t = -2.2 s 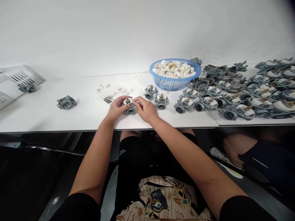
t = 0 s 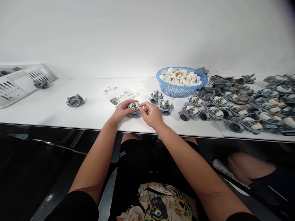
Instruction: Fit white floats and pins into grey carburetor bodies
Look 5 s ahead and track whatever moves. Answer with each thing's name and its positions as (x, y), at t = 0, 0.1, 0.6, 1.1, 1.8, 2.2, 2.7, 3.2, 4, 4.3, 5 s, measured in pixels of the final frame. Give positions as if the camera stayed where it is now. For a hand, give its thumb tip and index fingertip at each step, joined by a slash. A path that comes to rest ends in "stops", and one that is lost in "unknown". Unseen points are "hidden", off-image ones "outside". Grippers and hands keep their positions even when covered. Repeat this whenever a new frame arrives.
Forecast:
grey carburetor body with white float: (134, 110) (134, 110) (133, 110) (134, 110) (135, 109) (135, 109) (135, 108) (137, 109) (140, 106) (142, 105) (144, 105)
left hand: (137, 110)/(137, 102) (136, 110)/(138, 102) (136, 110)/(137, 101) (137, 110)/(137, 102) (137, 110)/(138, 101) (137, 110)/(138, 99) (136, 111)/(138, 99) (138, 114)/(138, 99) (143, 109)/(139, 100) (147, 110)/(140, 99) (88, 102)/(66, 104)
right hand: (139, 108)/(139, 109) (139, 108)/(139, 108) (138, 108)/(138, 109) (138, 109)/(136, 109) (136, 110)/(140, 103) (132, 117)/(138, 102) (133, 116)/(138, 103) (133, 115)/(142, 101) (135, 118)/(145, 97) (139, 113)/(146, 100) (134, 127)/(132, 119)

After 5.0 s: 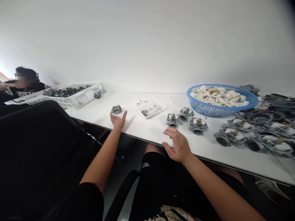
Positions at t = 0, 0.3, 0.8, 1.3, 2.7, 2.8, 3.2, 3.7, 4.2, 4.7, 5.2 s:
grey carburetor body: (117, 110) (117, 108) (120, 112) (121, 113) (128, 113) stops
left hand: (125, 112)/(111, 111) (123, 109)/(110, 103) (126, 113)/(114, 108) (120, 111)/(119, 110) (134, 115)/(123, 113) (134, 115)/(123, 113) (133, 116)/(124, 110) (134, 114)/(123, 109) (132, 113)/(122, 112) (133, 111)/(123, 113) (135, 112)/(124, 114)
right hand: (163, 141)/(163, 132) (146, 158)/(140, 150) (133, 150)/(112, 173) (116, 157)/(116, 164) (116, 168)/(121, 165) (113, 169)/(119, 169) (113, 171)/(119, 174) (116, 173)/(119, 177) (115, 171)/(121, 179) (116, 170)/(121, 183) (203, 114)/(199, 104)

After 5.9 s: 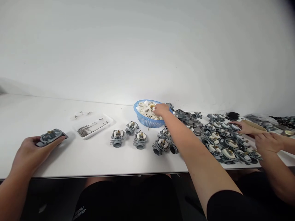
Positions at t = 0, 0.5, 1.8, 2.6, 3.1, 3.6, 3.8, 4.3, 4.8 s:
white plastic float: (154, 109) (150, 100) (95, 137) (101, 140) (102, 141) (97, 144) (97, 143) (97, 143) (95, 144)
right hand: (154, 111)/(156, 110) (151, 99)/(150, 104) (100, 142)/(98, 139) (94, 141)/(99, 140) (101, 144)/(97, 140) (95, 150)/(92, 140) (96, 152)/(96, 133) (96, 152)/(97, 133) (99, 151)/(104, 132)

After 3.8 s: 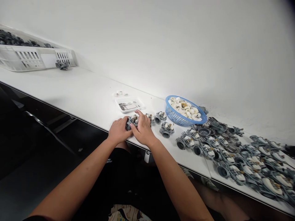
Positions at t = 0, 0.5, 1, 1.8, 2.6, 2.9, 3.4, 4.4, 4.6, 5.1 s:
small metal pin: hidden hidden hidden hidden hidden hidden hidden hidden (125, 93) (147, 118)
left hand: (132, 127)/(130, 122) (133, 129)/(133, 114) stops
right hand: (133, 124)/(135, 111) (133, 124)/(137, 110) (135, 125)/(144, 112) (136, 125)/(140, 113) (135, 125)/(139, 114) (135, 125)/(138, 115) (130, 103)/(130, 100) (122, 107)/(124, 106) (127, 98)/(125, 98) (153, 122)/(153, 123)

